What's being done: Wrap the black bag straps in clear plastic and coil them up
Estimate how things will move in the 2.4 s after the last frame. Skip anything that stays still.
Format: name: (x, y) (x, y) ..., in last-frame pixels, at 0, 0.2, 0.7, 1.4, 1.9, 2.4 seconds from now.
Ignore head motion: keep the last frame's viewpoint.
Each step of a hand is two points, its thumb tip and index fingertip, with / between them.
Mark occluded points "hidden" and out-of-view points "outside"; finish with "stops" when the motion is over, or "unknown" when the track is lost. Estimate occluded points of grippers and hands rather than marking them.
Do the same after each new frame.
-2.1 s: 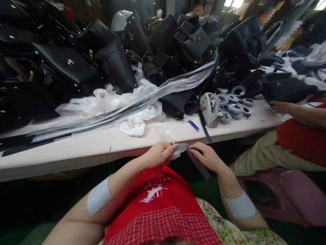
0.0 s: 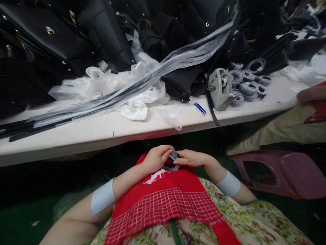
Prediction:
small white paper strip: (178, 112) (178, 112) (175, 113) (181, 138) (175, 156) (167, 152)
left hand: (172, 150)/(175, 152) (173, 152)/(176, 155) (168, 153)/(170, 157) (167, 147)/(168, 152) stops
right hand: (173, 163)/(174, 164) (174, 165)/(176, 165) (173, 122)/(175, 111) (192, 137)/(189, 136) (182, 157)/(177, 154) (170, 152)/(172, 152)

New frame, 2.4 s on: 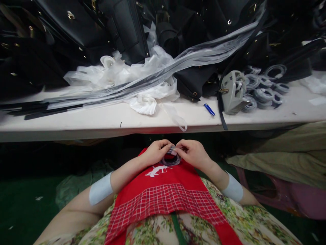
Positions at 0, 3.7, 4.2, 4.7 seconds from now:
black strap in clear plastic sleeve: (171, 157) (182, 144) (177, 138) (176, 138)
small white paper strip: (172, 149) (182, 146) (177, 139) (176, 139)
left hand: (172, 146)/(173, 150) (185, 147)/(184, 141) (177, 143)/(180, 137) (176, 143)/(178, 136)
right hand: (174, 150)/(177, 151) (239, 112)/(237, 116) (180, 142)/(178, 144) (177, 141)/(178, 147)

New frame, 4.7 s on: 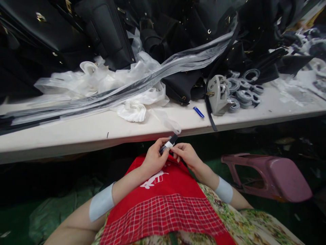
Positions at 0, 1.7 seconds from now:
black strap in clear plastic sleeve: (169, 144) (175, 153)
right hand: (170, 148)/(172, 153) (179, 157)/(175, 150)

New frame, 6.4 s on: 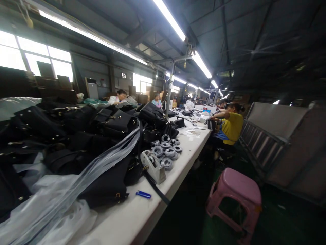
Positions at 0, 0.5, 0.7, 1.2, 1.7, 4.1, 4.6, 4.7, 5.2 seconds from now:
right hand: outside outside/(160, 243) unknown

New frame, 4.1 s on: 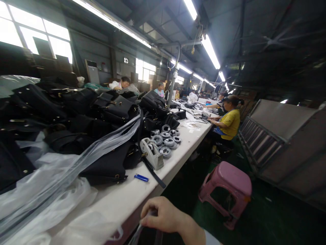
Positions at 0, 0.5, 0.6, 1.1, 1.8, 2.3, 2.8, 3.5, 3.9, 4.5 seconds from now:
black strap in clear plastic sleeve: (142, 230) (132, 238) (130, 239) outside (109, 231) (126, 240) (119, 228) outside outside outside

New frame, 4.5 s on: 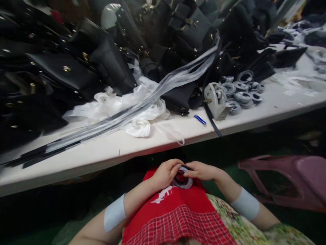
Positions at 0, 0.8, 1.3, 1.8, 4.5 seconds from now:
black strap in clear plastic sleeve: (182, 177) hidden hidden hidden (162, 171)
small white paper strip: hidden hidden hidden (67, 123) (169, 117)
left hand: (181, 165)/(185, 167) (157, 167)/(164, 165) unknown
right hand: (184, 176)/(182, 177) (104, 136)/(107, 139) (77, 126)/(82, 126) (79, 121)/(80, 124) (174, 116)/(174, 120)

